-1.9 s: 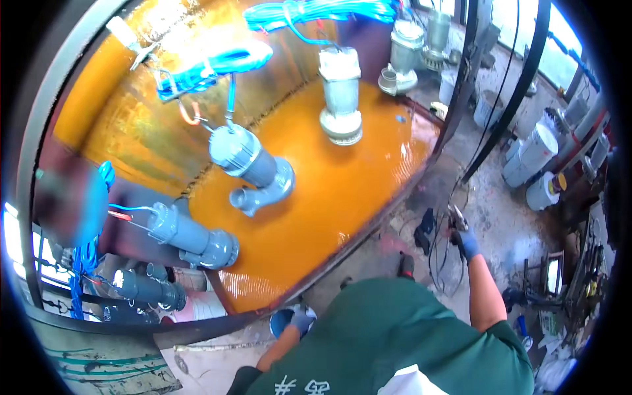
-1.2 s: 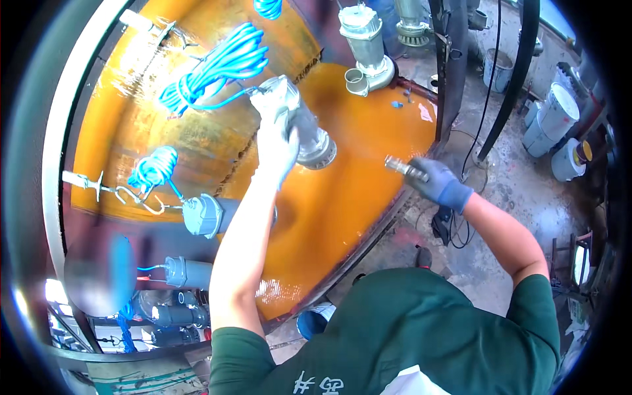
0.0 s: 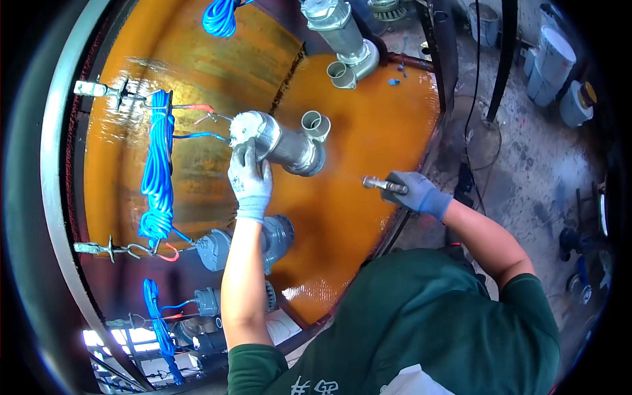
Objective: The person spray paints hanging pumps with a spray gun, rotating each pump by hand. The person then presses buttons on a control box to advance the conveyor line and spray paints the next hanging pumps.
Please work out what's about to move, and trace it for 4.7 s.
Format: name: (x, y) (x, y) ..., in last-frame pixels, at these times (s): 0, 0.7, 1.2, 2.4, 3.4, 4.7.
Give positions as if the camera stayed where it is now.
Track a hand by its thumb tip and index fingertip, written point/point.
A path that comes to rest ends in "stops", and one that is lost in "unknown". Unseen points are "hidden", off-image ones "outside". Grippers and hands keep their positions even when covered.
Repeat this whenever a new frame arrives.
metal spray gun: (385, 185) (388, 188) (395, 185) (410, 190) (385, 194) (367, 176)
submersible pump with blue cable: (281, 145) (280, 141) (277, 137) (290, 144) (276, 156) (259, 166)
left hand: (264, 161)/(253, 139) (252, 147)/(245, 135) (251, 145)/(247, 133) (245, 154)/(247, 151) (238, 139)/(228, 139) (209, 147)/(211, 142)
right hand: (386, 196)/(392, 188) (390, 198)/(395, 190) (399, 197)/(399, 188) (410, 199)/(406, 191) (388, 202)/(395, 196) (368, 191)/(375, 187)

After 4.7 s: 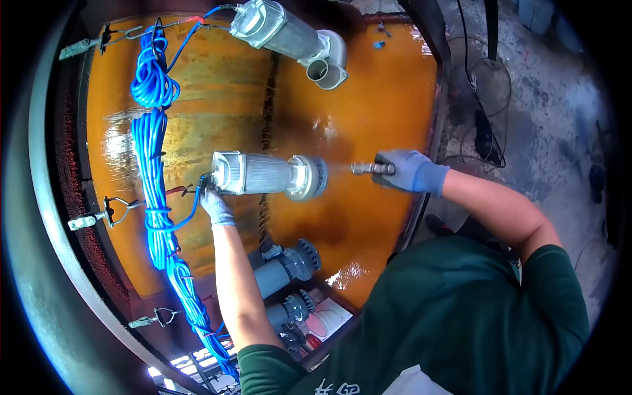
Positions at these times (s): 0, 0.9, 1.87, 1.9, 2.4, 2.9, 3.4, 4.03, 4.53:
metal spray gun: (372, 169) (402, 175) (393, 202) (395, 202) (415, 175) (414, 198) (400, 210) (398, 219) (394, 199)
submersible pump with blue cable: (267, 175) (271, 178) (252, 197) (254, 195) (258, 194) (255, 195) (251, 196) (253, 205) (250, 217)
left hand: (208, 178)/(208, 172) (211, 201)/(219, 189) (230, 206)/(220, 183) (233, 205)/(224, 180) (230, 198)/(225, 177) (230, 199)/(221, 181) (221, 196)/(214, 182) (226, 210)/(218, 190) (226, 228)/(218, 213)
right hand: (376, 186)/(384, 177) (405, 185)/(408, 178) (393, 202)/(389, 203) (395, 205)/(391, 206) (417, 176)/(411, 184) (420, 205)/(418, 197) (402, 216)/(403, 208) (403, 222)/(404, 218) (393, 209)/(396, 210)

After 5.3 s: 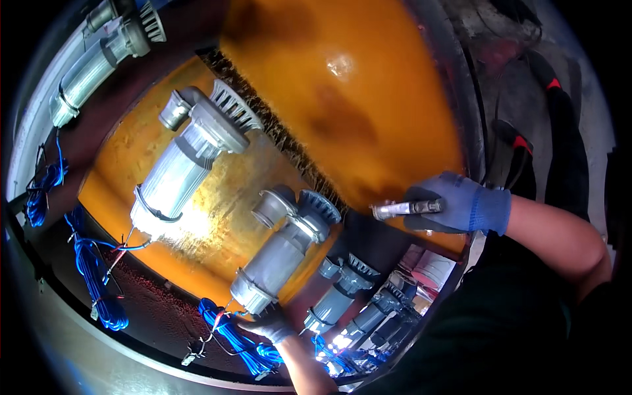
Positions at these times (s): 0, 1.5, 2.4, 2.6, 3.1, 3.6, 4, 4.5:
metal spray gun: (406, 208) (414, 239) (390, 282) (356, 248) (334, 324) (320, 299) (314, 301) (280, 290)
submersible pump with blue cable: (281, 257) (279, 249) (283, 248) (285, 244) (278, 262) (275, 288) (256, 384) (261, 353)
left hand: (239, 314)/(240, 290) (242, 290)/(243, 277) (245, 279)/(244, 263) (244, 290)/(243, 274) (244, 281)/(249, 271) (275, 303)/(272, 294) (233, 380)/(225, 380) (258, 372)/(252, 370)
right hand: (406, 228)/(417, 213) (427, 254)/(422, 224) (407, 275)/(403, 250) (373, 277)/(370, 252) (338, 335)/(337, 322) (342, 316)/(337, 299) (327, 311)/(328, 304) (295, 300)/(283, 286)

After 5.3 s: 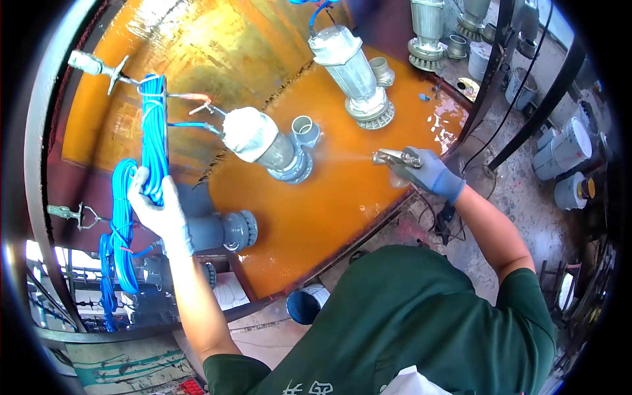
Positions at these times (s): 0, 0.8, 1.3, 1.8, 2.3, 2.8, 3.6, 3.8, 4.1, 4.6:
metal spray gun: (397, 159) (405, 175) (381, 173) (337, 215) (341, 153) (341, 169) (329, 141) (339, 174) (346, 181) (365, 163)
submersible pump with blue cable: (269, 146) (263, 159) (269, 159) (249, 159) (249, 159) (258, 163) (244, 160) (251, 157) (259, 158) (262, 160)
left hand: (165, 177)/(144, 169) (145, 144)/(133, 136) (150, 135)/(148, 134) (184, 89)/(169, 74) (200, 84)/(189, 68) (198, 88)/(193, 79) (137, 166)/(139, 158) (124, 170)/(126, 165) (119, 165)/(123, 161) (109, 176)/(106, 168)
right hand: (397, 166)/(400, 162) (410, 180)/(413, 174) (387, 193)/(393, 179) (342, 218)/(347, 204) (344, 172)/(351, 163) (346, 177)/(354, 166) (332, 156)/(343, 149) (344, 182)/(352, 175) (350, 185)/(358, 179) (369, 179)/(377, 171)

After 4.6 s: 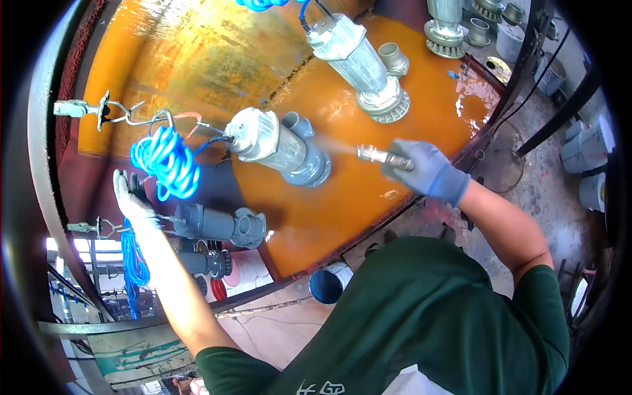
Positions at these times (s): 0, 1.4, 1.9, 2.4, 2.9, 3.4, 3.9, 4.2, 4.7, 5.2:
metal spray gun: (383, 157) (398, 205) (385, 206) (389, 236) (401, 202) (381, 226) (368, 220) (363, 228) (378, 217) (379, 211)
submersible pump with blue cable: (276, 147) (263, 172) (263, 172) (263, 172) (263, 172) (257, 167) (249, 173) (249, 179) (255, 171) (255, 166)
left hand: (121, 181)/(117, 172) (196, 366)/(188, 375) (187, 366)/(181, 374) (194, 361)/(187, 368) (197, 296)/(165, 298) (171, 229)/(147, 218) (180, 220)/(155, 205) (179, 221)/(153, 206) (173, 224)/(147, 211) (163, 236)/(140, 226)
right hand: (387, 175)/(397, 165) (409, 212)/(393, 206) (396, 213)/(381, 213) (390, 241)/(377, 235) (400, 215)/(399, 204) (383, 240)/(380, 228) (368, 232)/(373, 227) (365, 237)/(369, 232) (372, 230)/(375, 226) (373, 224)/(373, 221)

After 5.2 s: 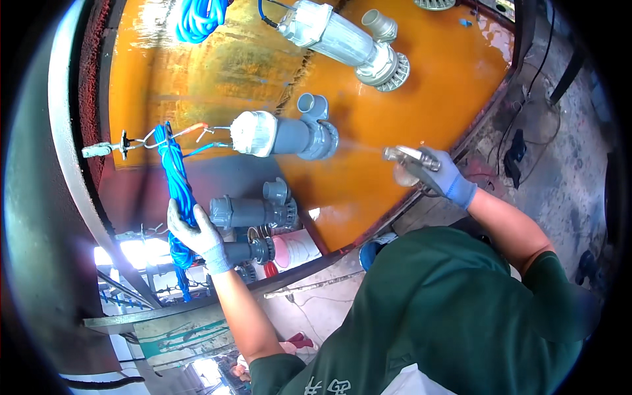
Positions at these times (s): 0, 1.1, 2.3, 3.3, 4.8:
metal spray gun: (410, 158) (404, 185) (400, 132) (388, 156) (390, 127)
submersible pump with blue cable: (283, 136) (286, 147) (281, 157) (280, 146) (283, 140)
left hand: (195, 209)/(173, 202) (185, 197)/(168, 191) (173, 89)/(164, 91) (171, 99)/(173, 98) (160, 142)/(155, 133)
right hand: (404, 172)/(406, 171) (410, 191)/(413, 181) (395, 148)/(399, 145) (390, 161)/(397, 157) (389, 143)/(394, 139)

